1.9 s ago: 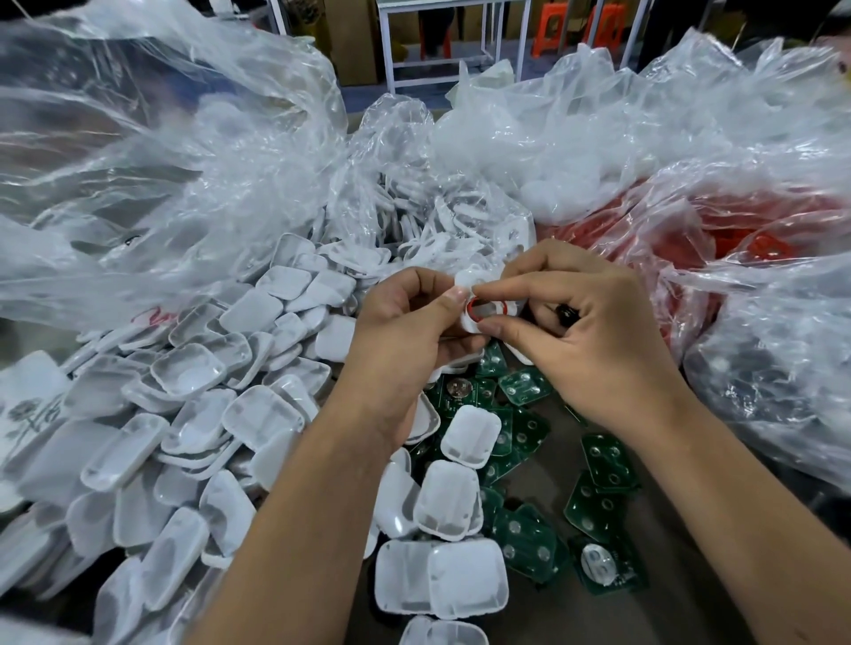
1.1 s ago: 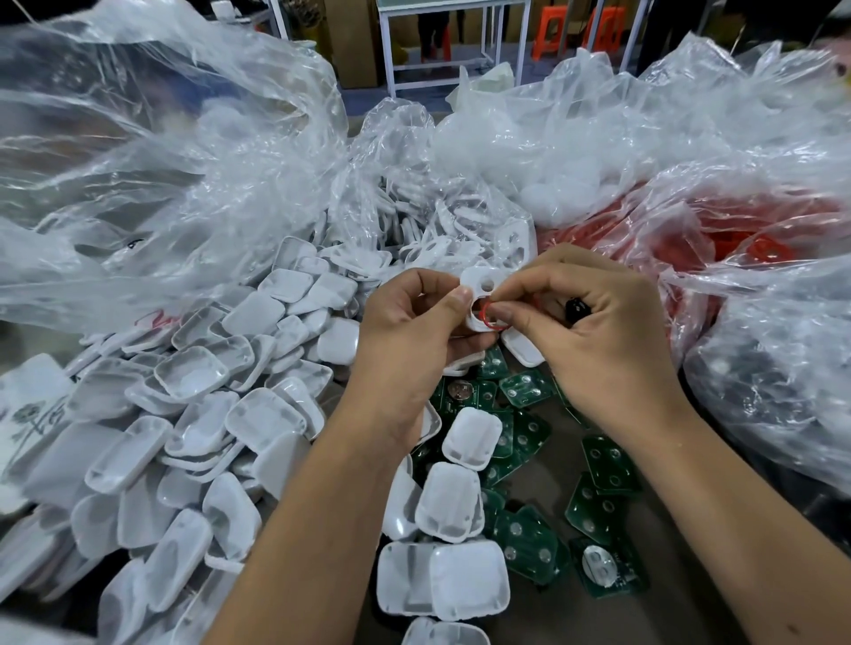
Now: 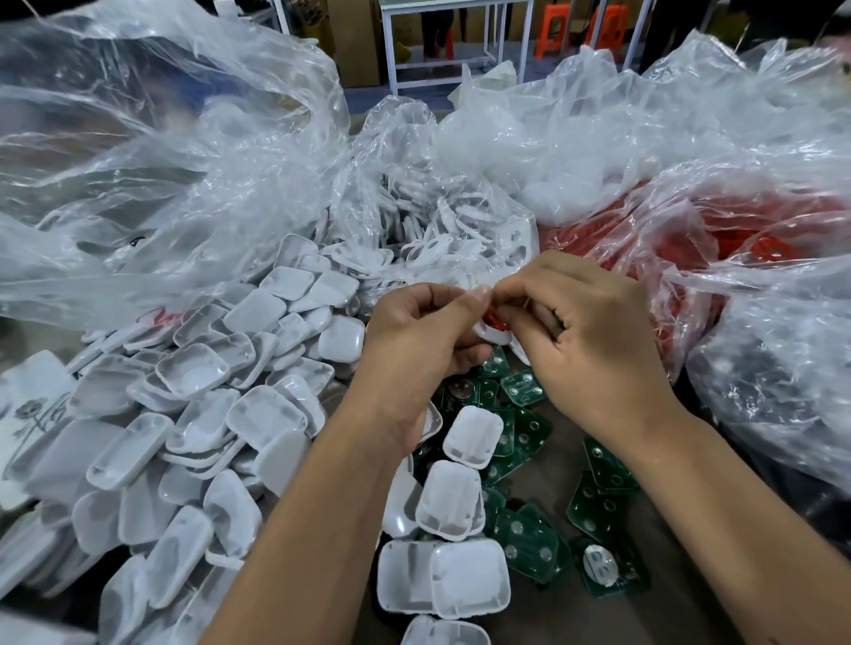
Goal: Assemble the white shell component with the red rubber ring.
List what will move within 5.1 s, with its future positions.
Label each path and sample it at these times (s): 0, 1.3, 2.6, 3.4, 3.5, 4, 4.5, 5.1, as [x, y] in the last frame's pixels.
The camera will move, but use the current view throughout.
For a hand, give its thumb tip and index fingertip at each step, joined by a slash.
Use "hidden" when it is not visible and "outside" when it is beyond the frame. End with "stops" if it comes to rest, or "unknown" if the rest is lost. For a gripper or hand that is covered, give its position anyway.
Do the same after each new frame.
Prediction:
white shell with holes: [489, 317] [477, 308] [485, 289] [496, 295] [487, 294] [504, 284] [504, 282] [491, 283]
red rubber ring: [495, 319] [485, 306] [498, 294] [508, 302] [500, 297] [509, 296] [514, 295] [500, 290]
left hand: [483, 298]/[479, 309] [479, 313]/[466, 304] [500, 313]/[480, 304] [511, 319]/[488, 308] [502, 311]/[483, 302] [506, 307]/[491, 290] [508, 301]/[493, 290] [484, 299]/[496, 303]
right hand: [508, 304]/[501, 301] [496, 321]/[489, 294] [504, 294]/[510, 291] [517, 299]/[508, 297] [512, 295]/[503, 291] [520, 293]/[506, 283] [513, 285]/[502, 293] [509, 288]/[493, 301]

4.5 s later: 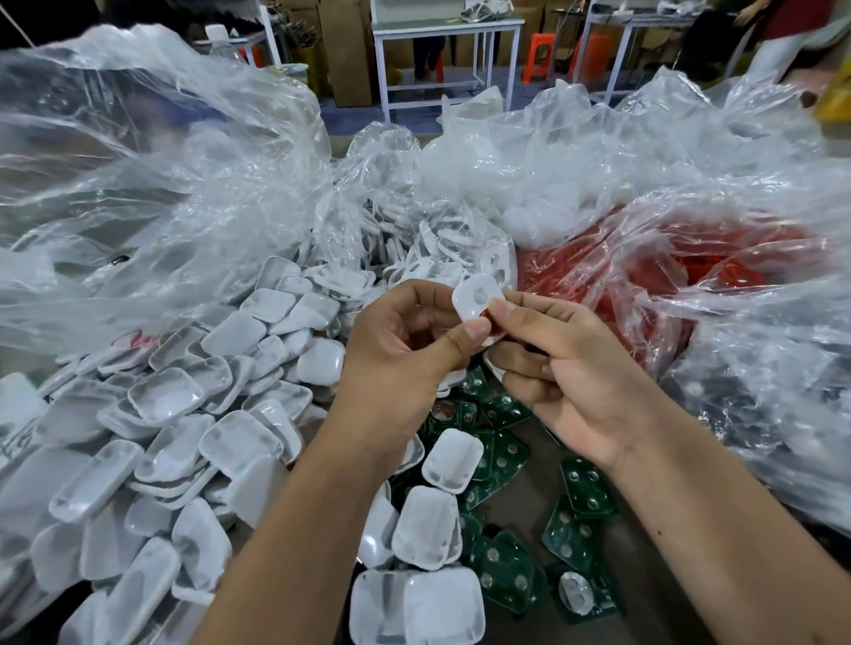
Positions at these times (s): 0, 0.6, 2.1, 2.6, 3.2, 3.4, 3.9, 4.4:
white shell with holes: [480, 307] [469, 307] [462, 317] [460, 316] [449, 314] [448, 316] [442, 316] [439, 319]
red rubber ring: [489, 321] [478, 314] hidden hidden hidden [453, 327] [452, 324] [451, 332]
black oval button: hidden hidden hidden [534, 340] [508, 325] [514, 321] [527, 311] [499, 327]
left hand: [484, 327]/[470, 315] [462, 323]/[474, 326] [466, 318]/[457, 317] [462, 305]/[470, 306] [439, 296]/[441, 301] [433, 309]/[443, 301] [438, 324]/[453, 315] [442, 333]/[439, 302]
right hand: [489, 311]/[478, 319] [486, 313]/[470, 326] [487, 312]/[478, 319] [454, 336]/[466, 321] [499, 329]/[500, 300] [504, 312]/[521, 294] [526, 321]/[503, 297] [498, 336]/[500, 321]

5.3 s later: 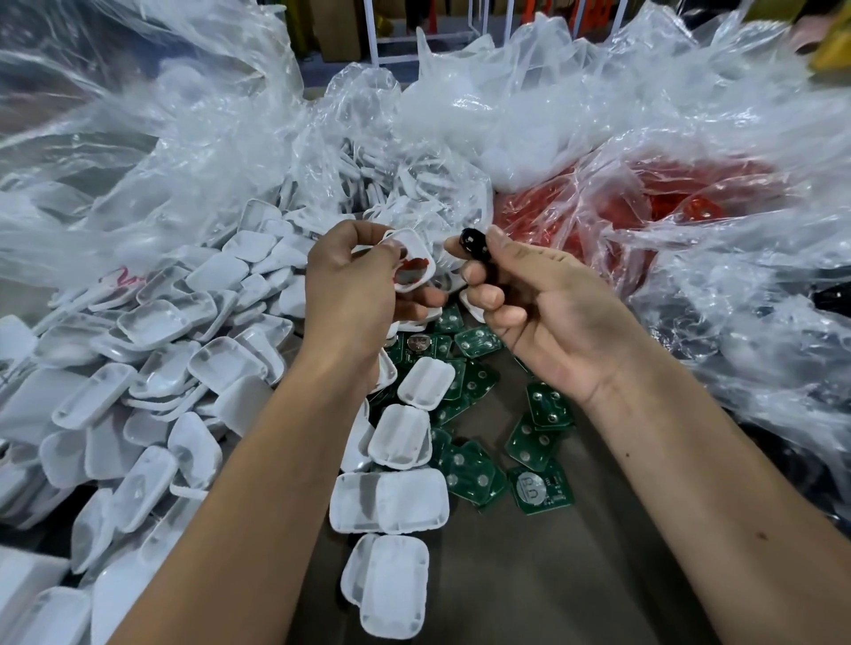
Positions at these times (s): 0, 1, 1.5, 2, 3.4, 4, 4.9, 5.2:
white shell with holes: [410, 259] [429, 255] [389, 262] [397, 262] [434, 270] [448, 272] [461, 257] [457, 250]
red rubber ring: [411, 270] [431, 267] [389, 267] [393, 269] [430, 281] [445, 282] [465, 269] [464, 259]
black oval button: [475, 243] [475, 247] [469, 241] [479, 235] [431, 279] [442, 284] [463, 270] [464, 258]
left hand: [388, 247]/[399, 244] [410, 244]/[429, 222] [392, 216]/[409, 225] [363, 217]/[409, 234] [436, 243]/[425, 234] [448, 245]/[438, 241] [457, 265]/[445, 258] [453, 257]/[440, 251]
right hand: [489, 242]/[449, 256] [481, 259]/[473, 235] [468, 260]/[472, 233] [469, 255]/[468, 228] [456, 280]/[443, 266] [442, 295]/[450, 268] [473, 270]/[485, 252] [488, 259]/[483, 242]

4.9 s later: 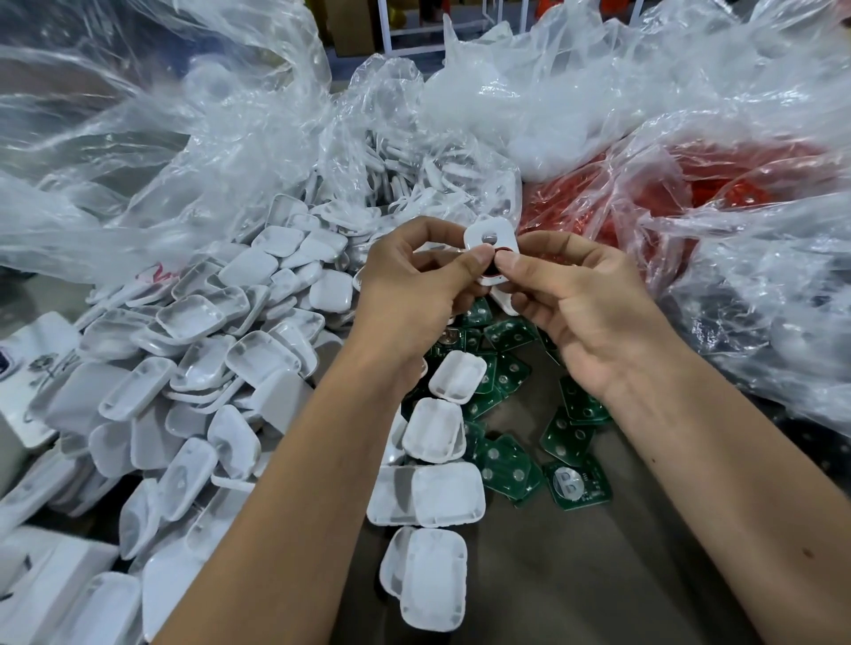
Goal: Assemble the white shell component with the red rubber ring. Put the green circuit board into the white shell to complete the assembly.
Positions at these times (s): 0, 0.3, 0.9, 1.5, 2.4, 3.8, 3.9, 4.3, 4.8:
white shell with holes: [491, 249] [487, 241] [490, 231] [480, 243] [534, 167] [454, 256] [454, 260] [469, 271] [477, 271]
red rubber ring: [495, 261] [495, 251] hidden hidden [534, 169] hidden hidden hidden hidden
black oval button: [493, 262] [495, 250] hidden hidden hidden hidden hidden [476, 287] [471, 279]
small white round button: hidden hidden hidden hidden hidden [515, 236] [506, 246] [505, 250] [486, 265]
left hand: [486, 257]/[474, 250] [483, 249]/[470, 243] [496, 231]/[485, 238] [469, 229]/[490, 242] [524, 168]/[560, 172] [462, 258]/[468, 230] [464, 275]/[470, 236] [476, 289]/[491, 240] [487, 292]/[505, 242]
right hand: [505, 262]/[516, 243] [521, 250]/[513, 233] [505, 242]/[514, 224] [496, 253]/[495, 230] [719, 80]/[733, 47] [517, 237]/[522, 230] [509, 248]/[515, 238] [506, 250]/[503, 236] [486, 262]/[490, 255]

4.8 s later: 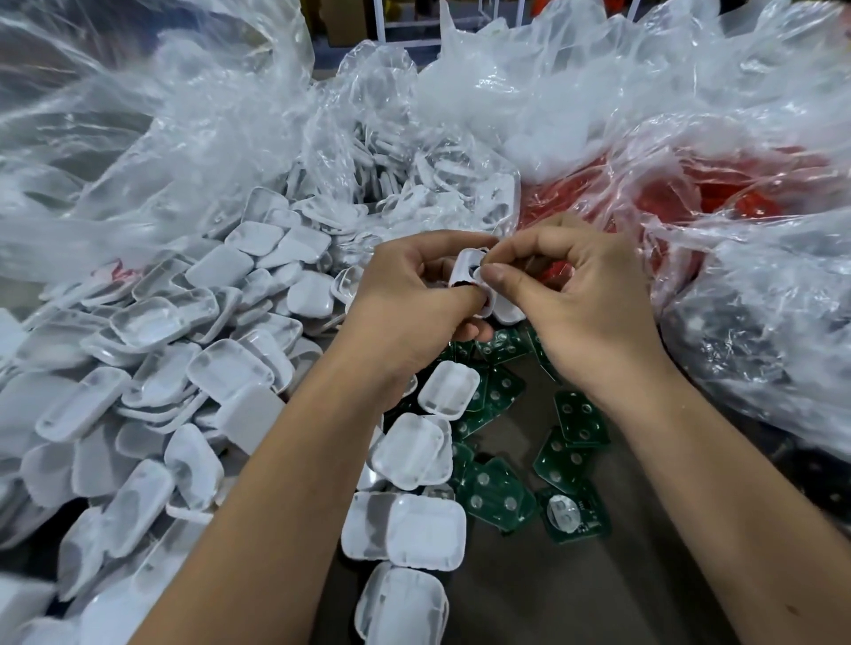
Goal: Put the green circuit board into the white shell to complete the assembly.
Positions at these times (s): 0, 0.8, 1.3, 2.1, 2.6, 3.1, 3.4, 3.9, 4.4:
white shell with holes: [471, 278] [476, 283] [488, 284] [501, 284] [521, 270] [536, 255] [513, 233] [481, 221] [465, 214]
red rubber ring: hidden hidden hidden hidden [518, 284] [537, 269] [518, 245] [487, 232] [470, 223]
black oval button: [464, 286] [471, 288] [482, 292] [500, 296] [516, 282] [535, 268] [515, 245] [485, 232] [470, 225]
left hand: [480, 301]/[501, 247] [477, 305]/[503, 251] [488, 304]/[515, 249] [501, 309]/[522, 256] [498, 232]/[536, 265] [516, 237]/[561, 252] [491, 216]/[515, 222] [465, 207]/[485, 214] [445, 206]/[477, 193]
right hand: [480, 269]/[486, 261] [479, 270]/[492, 267] [487, 274]/[498, 277] [502, 268]/[518, 269] [529, 258]/[541, 262] [529, 240]/[549, 235] [545, 185]/[523, 217] [593, 104]/[536, 172] [559, 145]/[550, 133]

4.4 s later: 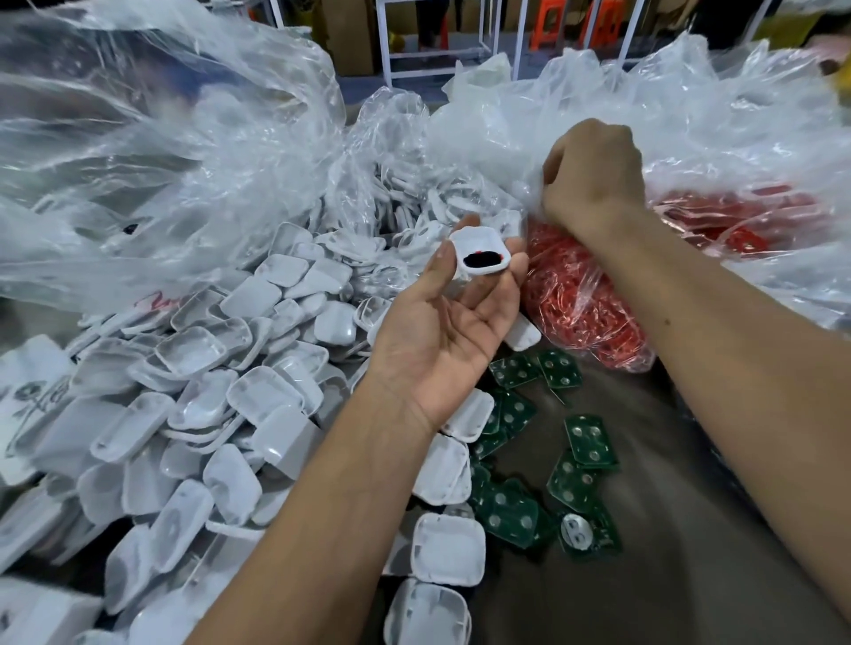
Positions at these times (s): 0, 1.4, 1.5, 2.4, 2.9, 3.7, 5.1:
white shell with holes: [479, 250] [454, 255] [457, 256] [522, 269] [509, 262] [511, 297] [510, 317]
red rubber ring: [483, 258] [457, 266] [460, 268] hidden hidden hidden hidden
black oval button: [483, 259] [457, 266] [460, 268] [530, 279] [523, 291] [513, 308] [512, 330]
translucent silicone pad: hidden [527, 268] [532, 270] [518, 257] [510, 258] [512, 298] [600, 244]
left hand: [461, 244]/[489, 230] [434, 255]/[455, 235] [436, 256]/[455, 235] [512, 272]/[511, 236] [500, 272]/[503, 237] [488, 288]/[515, 267] [511, 327]/[522, 292]
right hand: [562, 183]/[554, 171] [533, 281]/[545, 264] [534, 279]/[555, 278] [561, 260]/[548, 251] [542, 266]/[533, 266] [539, 273]/[541, 272] [603, 239]/[614, 235]

